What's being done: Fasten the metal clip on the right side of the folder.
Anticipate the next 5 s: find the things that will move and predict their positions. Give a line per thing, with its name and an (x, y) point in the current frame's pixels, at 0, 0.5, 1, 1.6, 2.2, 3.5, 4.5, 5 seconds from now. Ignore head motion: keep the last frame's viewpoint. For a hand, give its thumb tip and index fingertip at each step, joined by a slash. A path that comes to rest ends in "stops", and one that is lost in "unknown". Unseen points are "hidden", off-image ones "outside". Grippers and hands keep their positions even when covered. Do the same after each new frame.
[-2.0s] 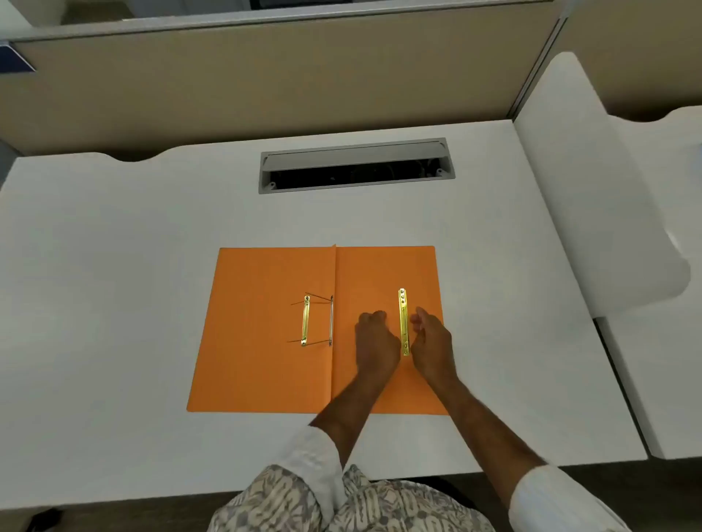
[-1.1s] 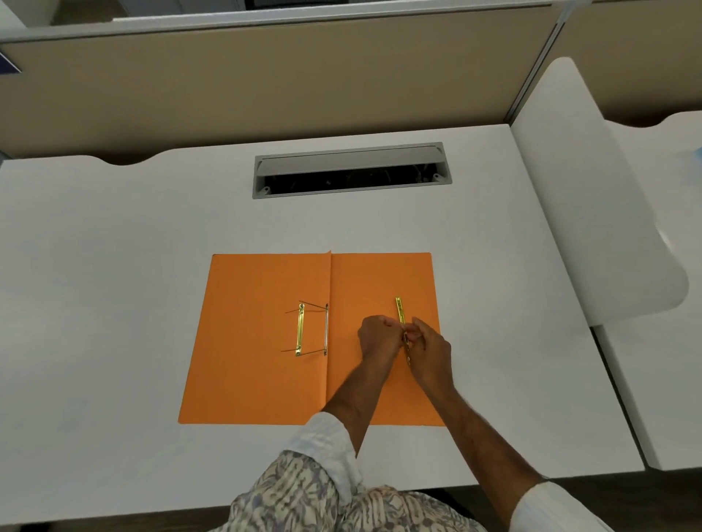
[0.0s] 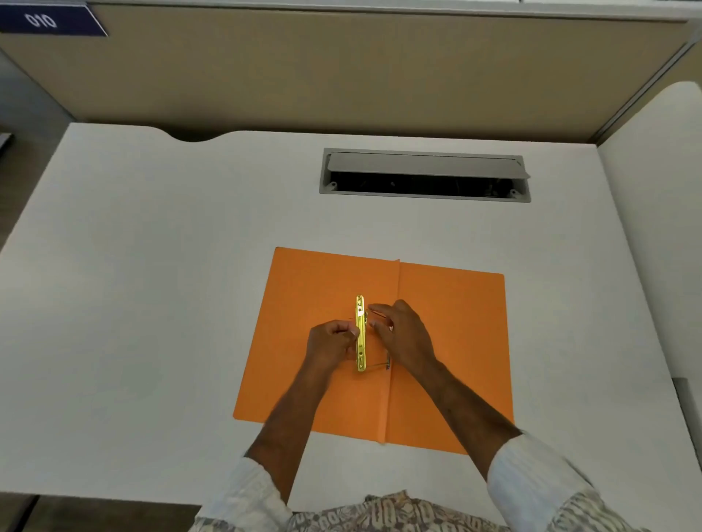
gold metal fastener bar: (361, 333) (370, 335) (371, 335) (372, 335) (372, 333) (372, 330) (378, 337) (375, 337)
left hand: (353, 336)/(358, 334) (366, 335)/(369, 334) (369, 333)/(371, 332) (369, 333)/(371, 333) (368, 331)/(370, 332) (368, 326)/(371, 326) (374, 335)/(377, 335) (370, 335)/(372, 335)
right hand: (371, 318)/(370, 304) (380, 318)/(375, 315) (383, 318)/(377, 314) (383, 318)/(380, 305) (377, 366)/(370, 360) (378, 360)/(373, 359) (400, 330)/(398, 309) (378, 315)/(376, 312)

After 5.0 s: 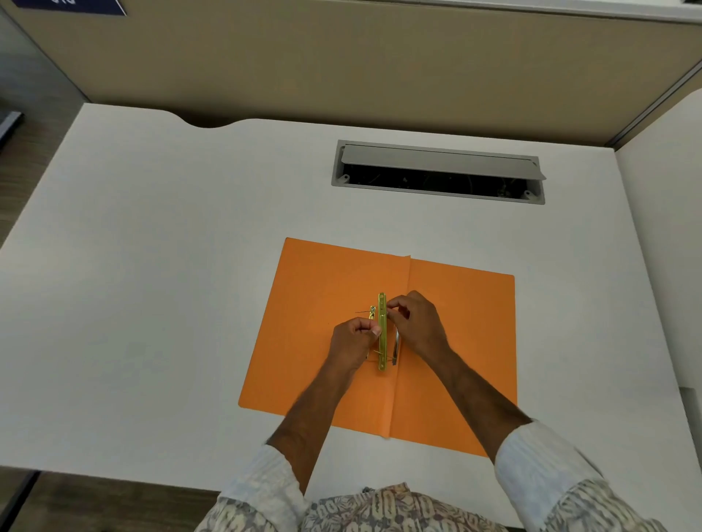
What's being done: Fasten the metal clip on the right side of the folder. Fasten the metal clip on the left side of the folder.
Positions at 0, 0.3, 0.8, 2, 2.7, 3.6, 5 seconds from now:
gold metal fastener bar: (383, 331) (381, 332) (386, 333) (404, 339) stops
left hand: (378, 330)/(381, 330) (377, 331)/(379, 330) (381, 331)/(383, 331) (398, 331)/(396, 332) (402, 305)/(400, 306) (413, 305)/(410, 304) (394, 371)/(397, 374)
right hand: (387, 310)/(385, 307) (391, 312)/(387, 313) (401, 319)/(399, 300) (401, 357)/(404, 328) (401, 359)/(408, 320) stops

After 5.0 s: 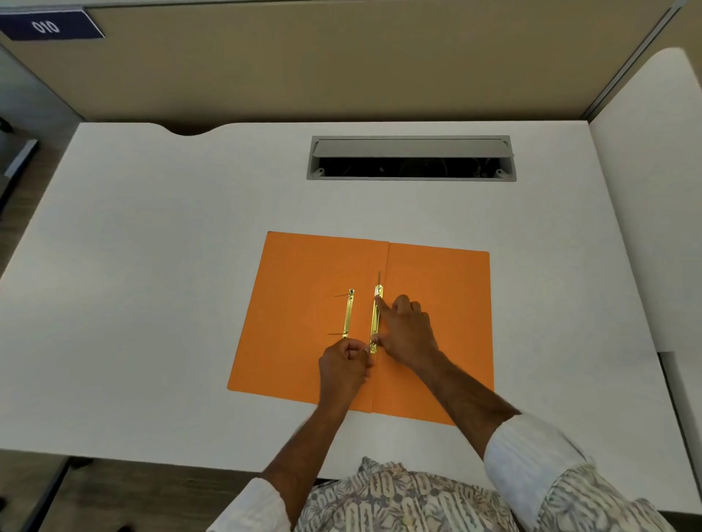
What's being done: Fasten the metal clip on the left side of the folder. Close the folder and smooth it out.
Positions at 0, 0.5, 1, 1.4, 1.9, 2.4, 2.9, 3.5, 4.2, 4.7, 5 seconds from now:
orange paper folder: (373, 324) (373, 324) (373, 324) (373, 324) (373, 324) (373, 324) (346, 326) (397, 328) (419, 319) stops
left hand: (365, 349)/(367, 352) (371, 360)/(376, 364) (378, 361)/(382, 366) (369, 358)/(371, 364) (312, 365)/(305, 368) (237, 370)/(215, 376) (210, 367)/(210, 367) (350, 381)/(350, 379) (494, 384)/(491, 383) (501, 387)/(494, 392) (499, 391)/(494, 392)
right hand: (371, 337)/(379, 297) (369, 339)/(379, 296) (369, 339)/(380, 296) (375, 336)/(378, 298) (376, 365)/(376, 322) (370, 403)/(363, 345) (364, 399)/(356, 347) (399, 404)/(399, 379) (468, 406)/(466, 374) (487, 404)/(489, 366) (493, 405)/(498, 366)

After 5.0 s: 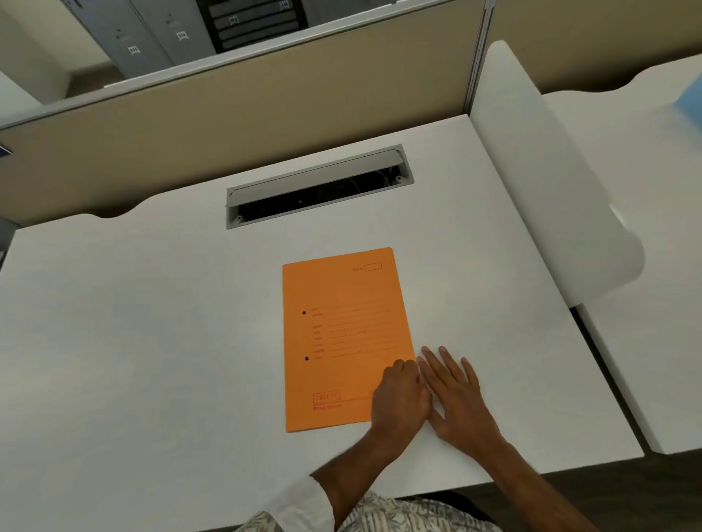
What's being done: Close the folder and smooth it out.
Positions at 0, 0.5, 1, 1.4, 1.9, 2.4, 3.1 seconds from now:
orange paper folder: (347, 338) (338, 335) (266, 341) (217, 332) (198, 309) (197, 274) (198, 243)
left hand: (419, 385)/(419, 386) (365, 388)/(348, 359) (267, 393)/(253, 364) (211, 381)/(201, 354) (189, 350)/(179, 327) (188, 309)/(178, 287) (191, 271)/(182, 253)
right hand: (426, 399)/(422, 359) (388, 394)/(393, 362) (285, 397)/(302, 369) (224, 383)/(248, 356) (199, 353)/(222, 327) (201, 312)/(216, 285) (206, 272)/(215, 247)

